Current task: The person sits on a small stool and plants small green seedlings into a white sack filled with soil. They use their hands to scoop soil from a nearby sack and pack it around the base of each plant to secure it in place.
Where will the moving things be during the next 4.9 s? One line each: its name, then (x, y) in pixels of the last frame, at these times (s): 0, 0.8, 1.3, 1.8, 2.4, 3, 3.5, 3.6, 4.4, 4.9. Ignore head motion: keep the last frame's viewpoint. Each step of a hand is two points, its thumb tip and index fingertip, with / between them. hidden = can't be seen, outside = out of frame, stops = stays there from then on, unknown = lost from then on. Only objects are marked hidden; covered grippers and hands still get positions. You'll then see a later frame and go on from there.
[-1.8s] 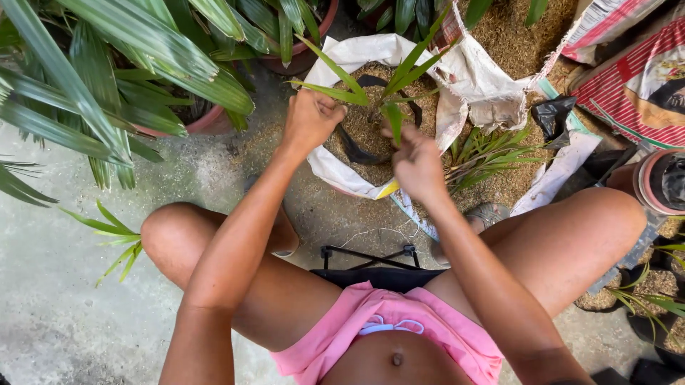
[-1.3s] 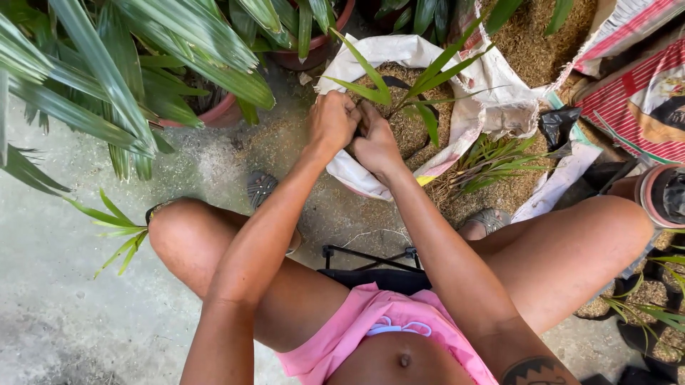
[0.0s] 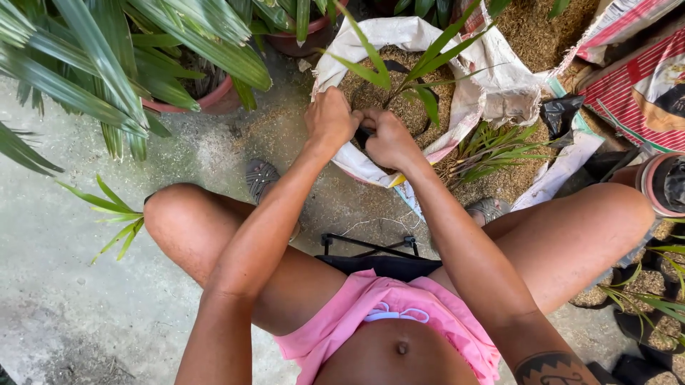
left hand: (356, 116)/(352, 120) (356, 121)/(352, 125) (366, 129)/(370, 119) (372, 151)/(379, 150) (379, 165)/(389, 152) (390, 161)/(399, 151) (395, 155)/(400, 151) (393, 154)/(398, 141) (393, 158)/(383, 123) (392, 163)/(378, 108)
right hand: (374, 139)/(352, 122) (377, 151)/(370, 140) (391, 154)/(388, 147) (393, 154)/(392, 154) (406, 151)/(404, 150) (418, 147)/(417, 143) (424, 145)/(421, 141) (426, 142)/(417, 137) (418, 140)/(404, 123) (406, 127)/(410, 124)

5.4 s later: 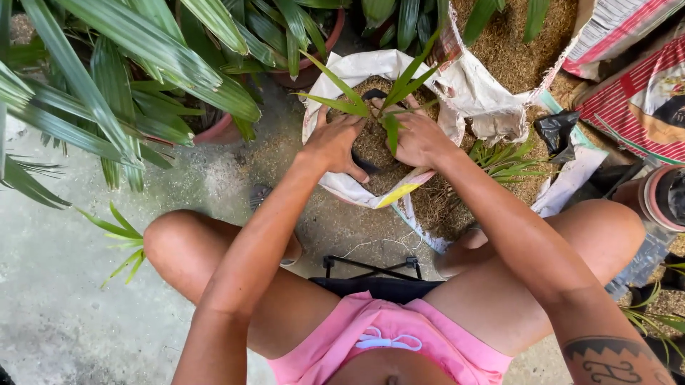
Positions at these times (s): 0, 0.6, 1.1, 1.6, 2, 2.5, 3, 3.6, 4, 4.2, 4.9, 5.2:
left hand: (370, 183)/(362, 122) (363, 186)/(363, 122) (367, 186)/(367, 125) (362, 181)/(363, 123) (361, 176)/(363, 119) (363, 179)/(366, 123) (362, 193)/(368, 149) (369, 197)/(371, 158) (371, 187)/(369, 163) (367, 181)/(367, 166) (382, 180)/(385, 173) (388, 177)/(390, 174)
right hand: (391, 139)/(380, 120) (386, 143)/(373, 121) (390, 152)/(386, 138) (386, 137)/(383, 132) (394, 138)/(378, 116) (389, 146)/(379, 126) (382, 171)/(379, 149) (383, 145)/(395, 143) (392, 147)/(388, 136) (403, 171)/(389, 147) (404, 176)/(401, 172) (401, 175)/(399, 170)

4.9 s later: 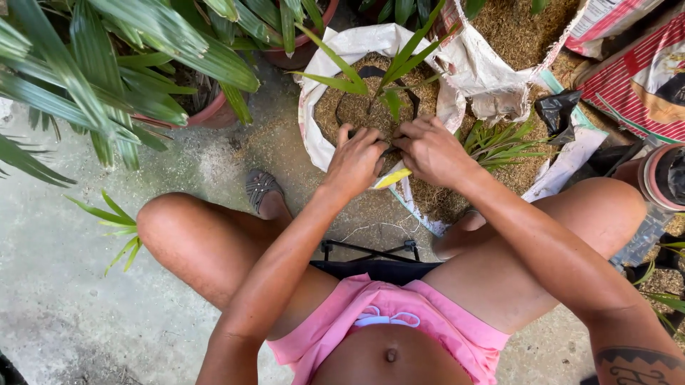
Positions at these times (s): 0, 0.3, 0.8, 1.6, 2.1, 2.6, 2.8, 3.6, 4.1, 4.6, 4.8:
left hand: (380, 160)/(384, 152) (387, 157)/(389, 154) (380, 162)/(388, 149) (405, 136)/(399, 106) (415, 126)/(404, 93) (415, 119)/(398, 86) (413, 125)/(398, 89) (345, 122)/(350, 107) (342, 120)/(347, 95) (345, 125)/(343, 95) (342, 124)/(342, 94)
right hand: (404, 155)/(400, 151) (401, 154)/(398, 149) (402, 150)/(399, 145) (416, 126)/(415, 123) (417, 127)/(416, 123) (415, 125)/(417, 124) (415, 127)/(416, 123) (401, 113)/(382, 106) (398, 117)/(372, 92) (385, 108)/(376, 102) (376, 105)/(367, 101)

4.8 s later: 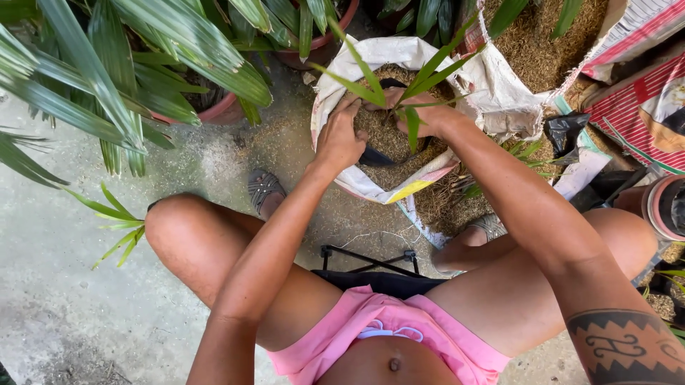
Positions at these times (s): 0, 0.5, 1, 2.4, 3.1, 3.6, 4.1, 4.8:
left hand: (358, 134)/(360, 104) (358, 135)/(359, 100) (354, 142)/(359, 100) (360, 154)/(375, 140) (383, 164)/(379, 167) (381, 171)/(389, 163) (388, 171)/(396, 159) (424, 152)/(417, 130)
right hand: (395, 118)/(385, 112) (419, 142)/(401, 108) (363, 148)/(360, 101) (384, 170)/(379, 161) (396, 170)/(393, 167) (403, 165)/(402, 163) (432, 146)/(424, 138) (426, 148)/(427, 147)

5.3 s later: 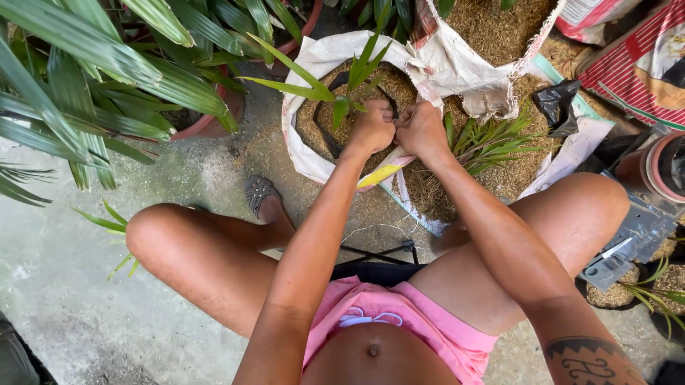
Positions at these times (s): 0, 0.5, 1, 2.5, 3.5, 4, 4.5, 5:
left hand: (391, 124)/(383, 106) (390, 119)/(368, 90) (393, 118)/(371, 88) (397, 131)/(382, 103) (175, 148)/(187, 133) (180, 156)/(192, 146) (180, 159)/(190, 148) (194, 165)/(198, 154)
right hand: (396, 134)/(394, 131) (396, 125)/(395, 123) (393, 127)/(394, 122) (396, 128)/(392, 124) (483, 48)/(474, 50) (489, 10)/(496, 27) (502, 12)/(505, 26) (573, 0)/(568, 9)

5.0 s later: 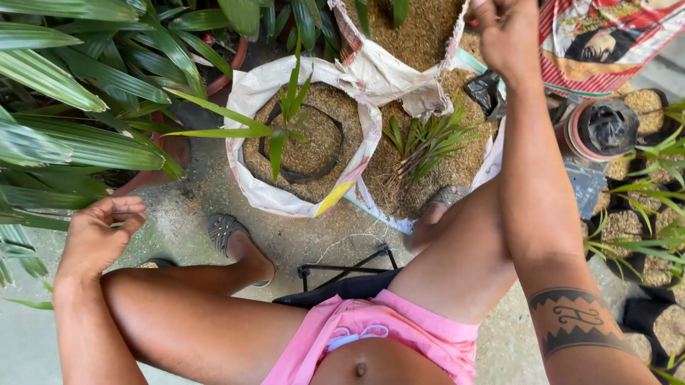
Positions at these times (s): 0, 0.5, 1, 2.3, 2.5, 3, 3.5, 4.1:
left hand: (141, 218)/(143, 206) (128, 217)/(125, 197) (143, 218)/(146, 202) (151, 218)/(156, 203) stops
right hand: (473, 2)/(471, 10) (587, 202)/(580, 210) (528, 268)/(529, 272) (381, 50)/(417, 24) (379, 55)/(417, 23) (399, 33)/(413, 30) (412, 1)/(422, 15) (335, 76)/(332, 86)

